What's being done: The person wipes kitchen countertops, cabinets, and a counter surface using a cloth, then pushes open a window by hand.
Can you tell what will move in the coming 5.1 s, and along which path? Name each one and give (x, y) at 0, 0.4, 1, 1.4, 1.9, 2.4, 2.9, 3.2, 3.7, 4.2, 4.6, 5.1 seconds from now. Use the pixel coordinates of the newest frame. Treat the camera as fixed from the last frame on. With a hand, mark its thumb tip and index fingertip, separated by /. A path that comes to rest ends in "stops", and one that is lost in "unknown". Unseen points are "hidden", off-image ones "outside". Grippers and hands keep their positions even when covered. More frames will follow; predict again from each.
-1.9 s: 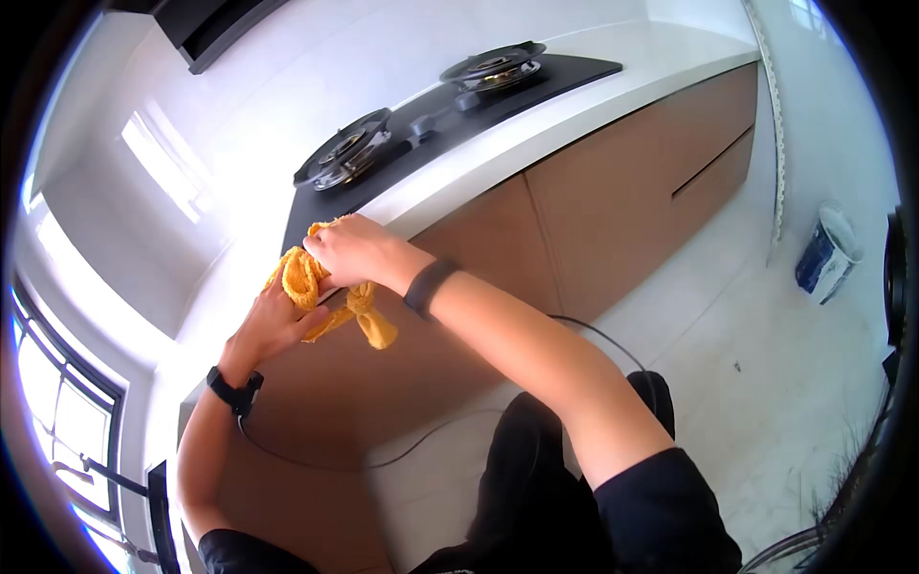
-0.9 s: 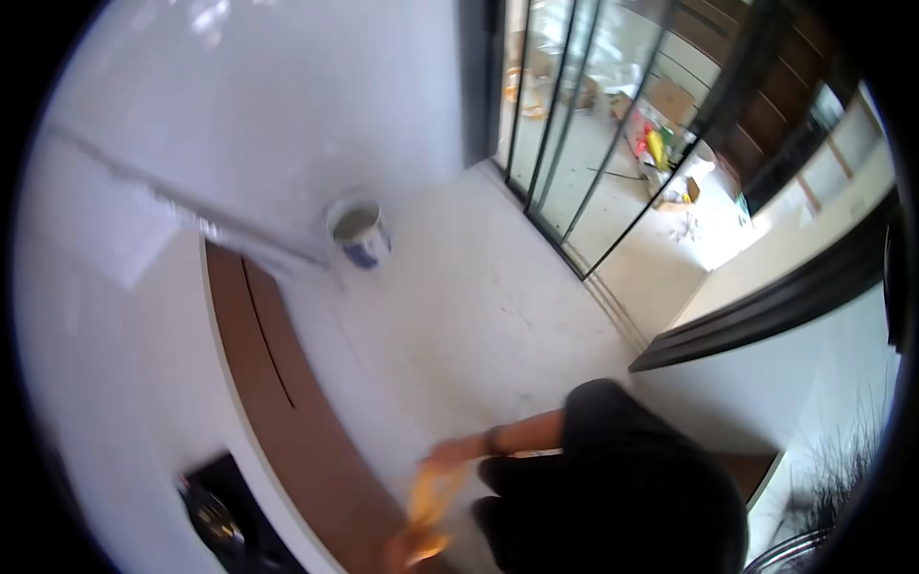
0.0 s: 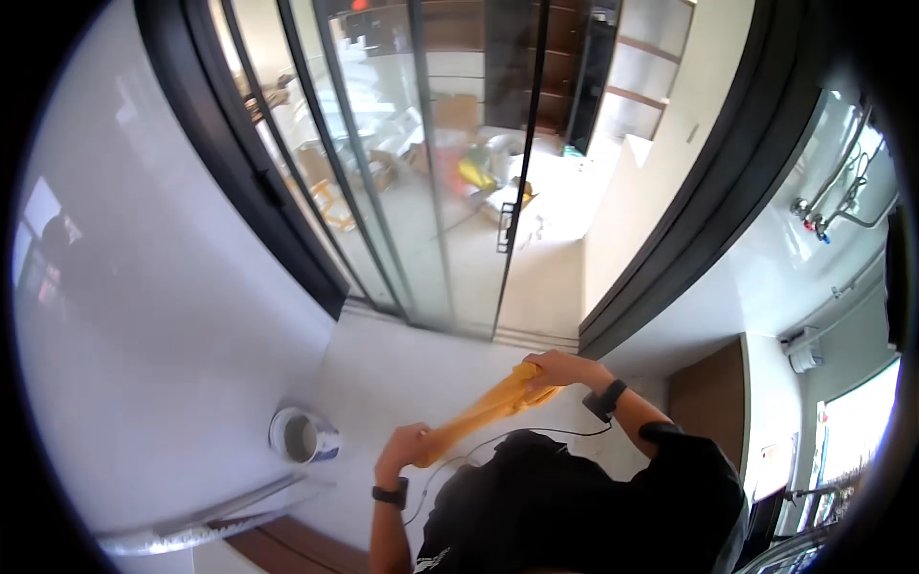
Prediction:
yellow knotted cloth: (491, 406) (559, 341) (705, 222) (720, 194) (722, 177) (718, 157) (696, 164) (679, 165) (659, 126) (595, 109) (583, 95) (592, 82)
left hand: (444, 438)/(432, 431) (490, 366)/(488, 362) (635, 214)/(640, 201) (695, 179)/(706, 167) (698, 168)/(713, 164) (692, 141)/(707, 137) (672, 151)/(686, 149) (654, 149)/(664, 153) (636, 121)/(642, 125) (576, 99)/(575, 101) (565, 80)/(566, 81) (567, 63)/(571, 65)
right hand: (530, 387)/(527, 368) (610, 318)/(618, 301) (743, 233)/(769, 242) (751, 208)/(776, 218) (746, 186)/(770, 200) (734, 173)/(756, 193) (708, 175)/(719, 187) (697, 176)/(704, 188) (671, 126)/(682, 136) (613, 118)/(619, 123) (603, 111)/(606, 113) (609, 96)/(611, 99)

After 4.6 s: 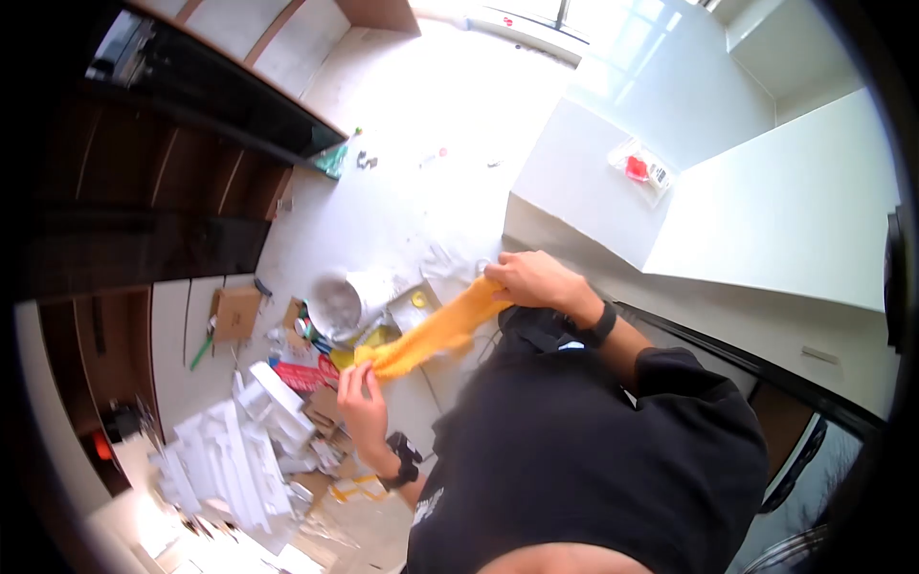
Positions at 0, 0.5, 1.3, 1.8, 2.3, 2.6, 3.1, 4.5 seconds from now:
yellow knotted cloth: (435, 333) (339, 221) outside outside outside outside outside outside
left hand: (367, 368)/(367, 359) (263, 289)/(266, 272) outside outside outside outside outside outside
right hand: (498, 287)/(498, 273) (403, 190)/(406, 177) (408, 22)/(424, 9) outside outside outside outside outside

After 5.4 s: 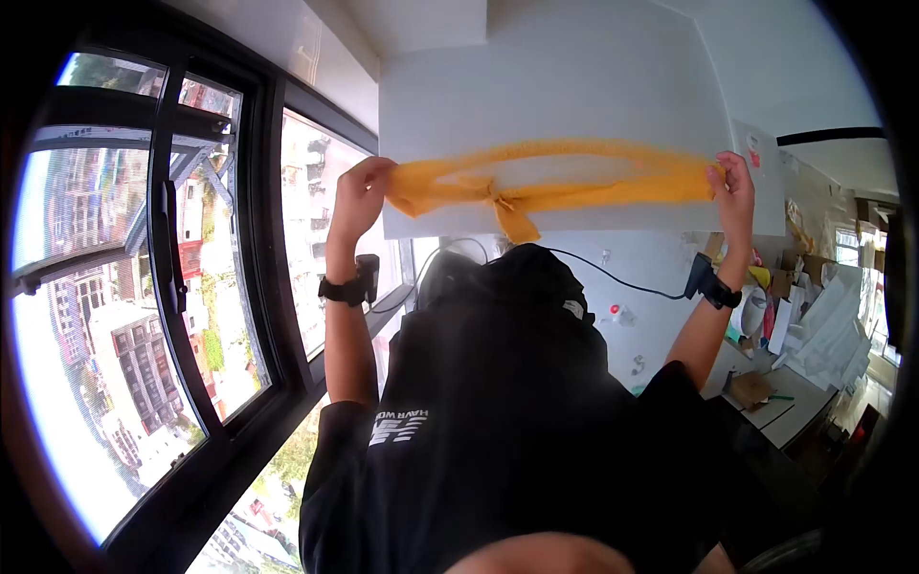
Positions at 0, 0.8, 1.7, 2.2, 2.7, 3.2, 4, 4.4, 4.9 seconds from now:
yellow knotted cloth: (543, 178) (593, 147) (550, 165) (470, 201) (439, 174) (451, 112) (453, 79) (466, 116) (521, 184)
left hand: (383, 171)/(392, 165) (405, 154)/(417, 157) (539, 190)/(535, 159) (457, 237)/(448, 208) (433, 204)/(421, 177) (440, 134)/(431, 106) (434, 94)/(426, 73) (453, 141)/(444, 117) (509, 221)/(505, 183)
right hand: (711, 166)/(716, 155) (736, 129)/(735, 122) (549, 202)/(549, 162) (492, 247)/(461, 214) (459, 201)/(433, 181) (467, 132)/(451, 108) (464, 102)/(457, 78) (486, 147)/(471, 118) (555, 223)/(532, 193)

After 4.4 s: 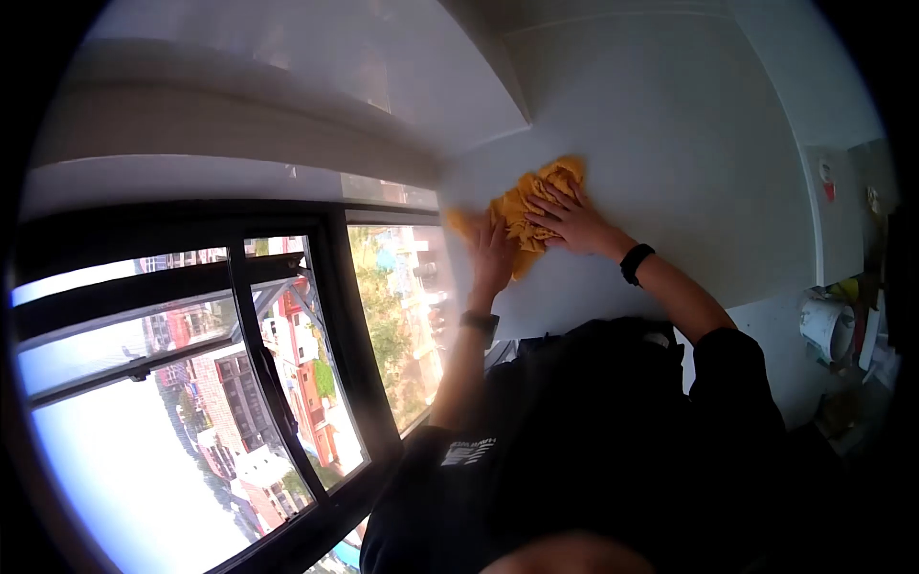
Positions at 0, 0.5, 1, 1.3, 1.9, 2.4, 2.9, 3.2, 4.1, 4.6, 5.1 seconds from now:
yellow knotted cloth: (524, 212) (585, 282) (632, 277) (635, 279) (637, 229) (621, 176) (596, 129) (591, 104) (569, 57) (569, 43) (576, 84)
left hand: (515, 240)/(503, 215) (574, 323)/(568, 284) (600, 297)/(608, 263) (609, 319)/(608, 278) (624, 280)/(621, 239) (618, 215)/(602, 176) (601, 152)/(576, 123) (593, 127)/(568, 100) (577, 71)/(550, 53) (571, 53)/(546, 37) (585, 105)/(559, 85)
right hand: (547, 245)/(529, 216) (621, 314)/(597, 289) (698, 286)/(703, 255) (657, 305)/(666, 265) (645, 272)/(644, 236) (633, 206)/(620, 168) (613, 145)/(597, 111) (605, 121)/(587, 86) (588, 62)/(567, 36) (587, 46)/(574, 30) (597, 87)/(583, 69)

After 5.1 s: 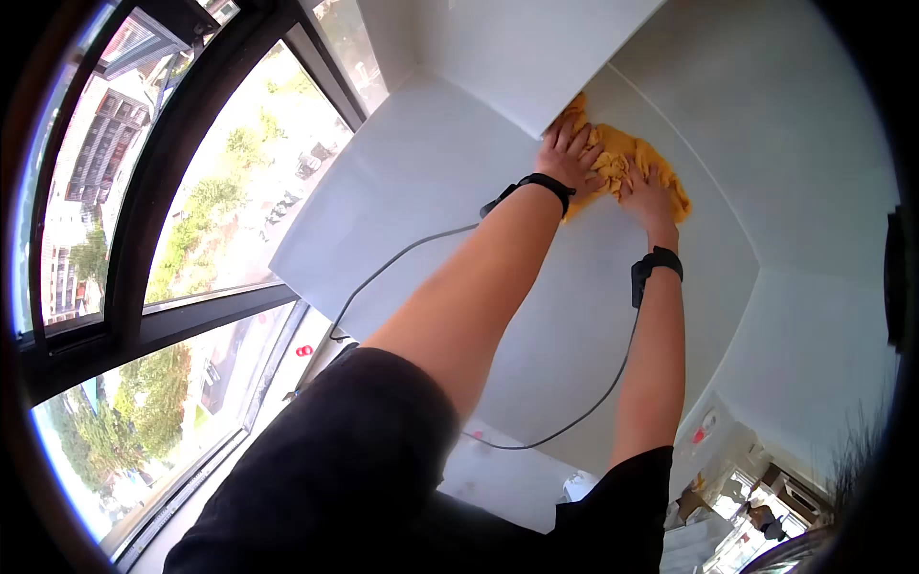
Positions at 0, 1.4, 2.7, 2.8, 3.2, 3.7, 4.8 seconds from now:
yellow knotted cloth: (612, 158) (568, 381) (672, 200) (669, 207) (661, 189) (674, 197) (706, 285)
left hand: (602, 181)/(599, 142) (529, 394)/(548, 371) (646, 213)/(647, 197) (644, 211)/(644, 197) (640, 192)/(644, 172) (655, 197)/(663, 177) (699, 290)/(707, 268)
right hand: (622, 180)/(628, 156) (556, 405)/(570, 383) (675, 208)/(680, 191) (674, 205)/(680, 190) (662, 205)/(678, 189) (675, 221)/(677, 210) (706, 310)/(718, 296)

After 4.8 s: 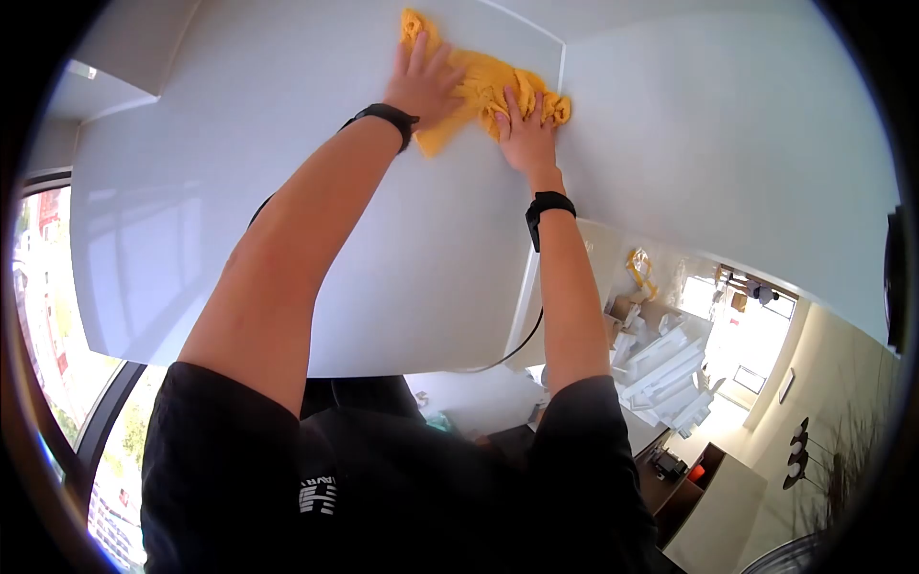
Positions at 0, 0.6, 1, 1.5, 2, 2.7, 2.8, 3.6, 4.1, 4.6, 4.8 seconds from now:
yellow knotted cloth: (474, 86) (454, 288) (412, 345) (328, 345) (327, 314) (356, 171) (356, 150) (366, 128) (374, 183) (325, 264) (291, 274)
small clear plastic packet with red item: (573, 278) (573, 278) (573, 278) (573, 278) (573, 278) (573, 278) (573, 278) (573, 278) (580, 275) (510, 296) (448, 334)
left hand: (459, 100)/(460, 65) (434, 318)/(442, 279) (386, 369)/(391, 340) (307, 377)/(301, 351) (312, 349)/(305, 312) (324, 204)/(329, 160) (327, 180)/(332, 136) (328, 102)/(342, 67) (326, 216)/(329, 171) (273, 326)/(264, 293) (235, 327)/(220, 299)
right hand: (496, 114)/(507, 88) (463, 306)/(478, 280) (419, 359)/(433, 340) (346, 361)/(347, 337) (349, 331)/(349, 301) (360, 211)/(370, 181) (361, 188)/(372, 159) (432, 266)/(448, 228) (551, 281)/(588, 273) (510, 310)/(515, 294) (461, 344)/(453, 332)

